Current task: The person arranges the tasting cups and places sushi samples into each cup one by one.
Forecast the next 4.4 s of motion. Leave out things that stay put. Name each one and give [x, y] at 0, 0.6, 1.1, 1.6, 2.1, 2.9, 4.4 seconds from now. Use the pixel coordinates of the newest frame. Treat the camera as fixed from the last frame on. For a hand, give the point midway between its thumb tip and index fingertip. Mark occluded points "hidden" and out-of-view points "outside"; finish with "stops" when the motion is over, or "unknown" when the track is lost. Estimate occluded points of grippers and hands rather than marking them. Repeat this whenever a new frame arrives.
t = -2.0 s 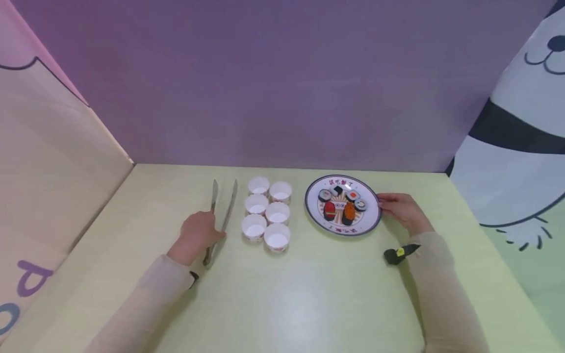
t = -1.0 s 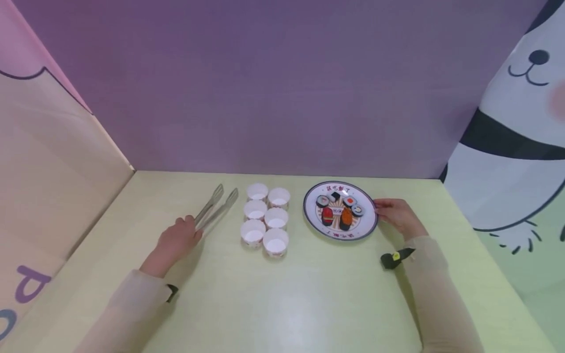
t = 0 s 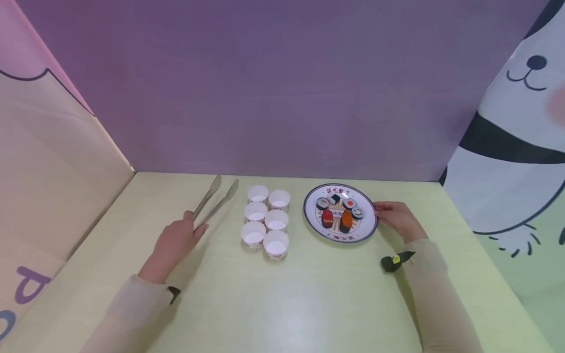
metal tongs: [204, 211] [236, 209] [269, 213] [290, 224] [296, 225] [297, 228] [300, 226]
left hand: [201, 224] [232, 217] [262, 224] [283, 233] [290, 234] [291, 237] [295, 235]

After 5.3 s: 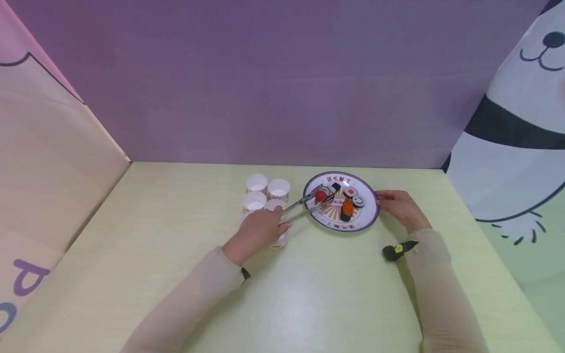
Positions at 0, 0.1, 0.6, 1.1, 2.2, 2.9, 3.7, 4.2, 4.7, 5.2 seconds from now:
metal tongs: [292, 212] [290, 211] [272, 201] [256, 197] [251, 198] [252, 198] [252, 199] [253, 198] [252, 196] [263, 196]
red-topped sushi: [320, 198] [319, 196] [300, 184] [286, 179] [279, 183] [279, 183] [279, 183] [278, 189] stops
left hand: [286, 220] [284, 219] [264, 214] [250, 210] [245, 210] [246, 210] [246, 209] [246, 211] [246, 209] [256, 208]

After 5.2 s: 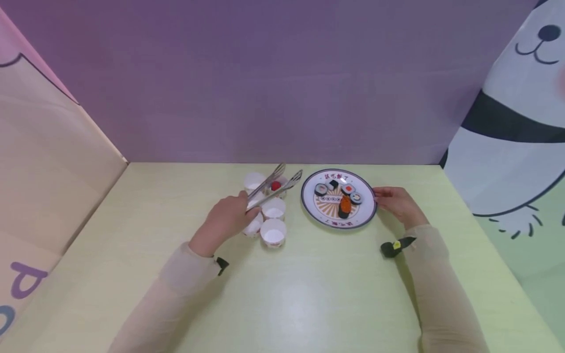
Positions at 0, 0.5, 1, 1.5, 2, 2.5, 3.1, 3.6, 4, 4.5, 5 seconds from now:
metal tongs: [260, 194] [276, 197] [288, 201] [291, 200] [292, 201] [294, 201] [293, 201] [290, 200] [281, 198] [266, 195] [252, 194]
round white maki roll: [320, 189] [320, 189] [320, 189] [320, 189] [322, 190] [323, 190] [323, 190] [322, 189] [314, 184] [300, 178] [285, 176]
left hand: [254, 206] [271, 208] [282, 209] [284, 211] [289, 211] [289, 212] [288, 212] [286, 209] [279, 205] [262, 206] [247, 208]

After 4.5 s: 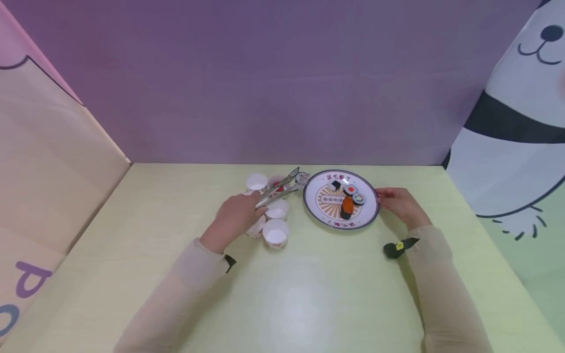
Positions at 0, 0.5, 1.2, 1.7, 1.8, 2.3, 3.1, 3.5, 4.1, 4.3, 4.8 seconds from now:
metal tongs: [268, 195] [254, 194] [235, 196] [226, 197] [227, 198] [227, 197] [229, 196] [230, 194] [251, 195] [257, 196] [274, 197]
round white maki roll: [302, 178] [288, 176] [269, 176] [260, 176] [260, 178] [260, 179] [260, 187] stops
left hand: [264, 206] [250, 208] [230, 210] [222, 210] [221, 211] [222, 211] [224, 209] [227, 206] [246, 204] [251, 204] [268, 207]

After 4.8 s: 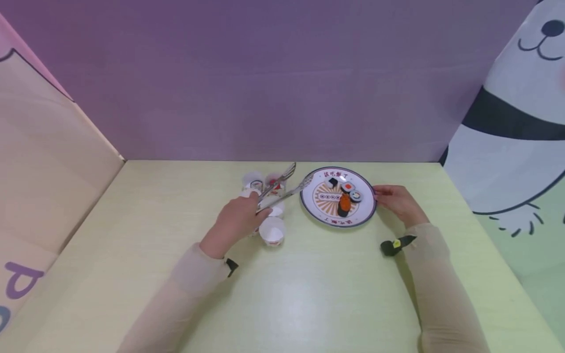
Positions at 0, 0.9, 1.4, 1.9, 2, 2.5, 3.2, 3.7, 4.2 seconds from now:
metal tongs: [270, 195] [295, 198] [300, 198] [305, 197] [305, 196] [308, 195] [309, 195] [307, 195] hidden
left hand: [264, 205] [290, 207] [296, 209] [300, 205] stops

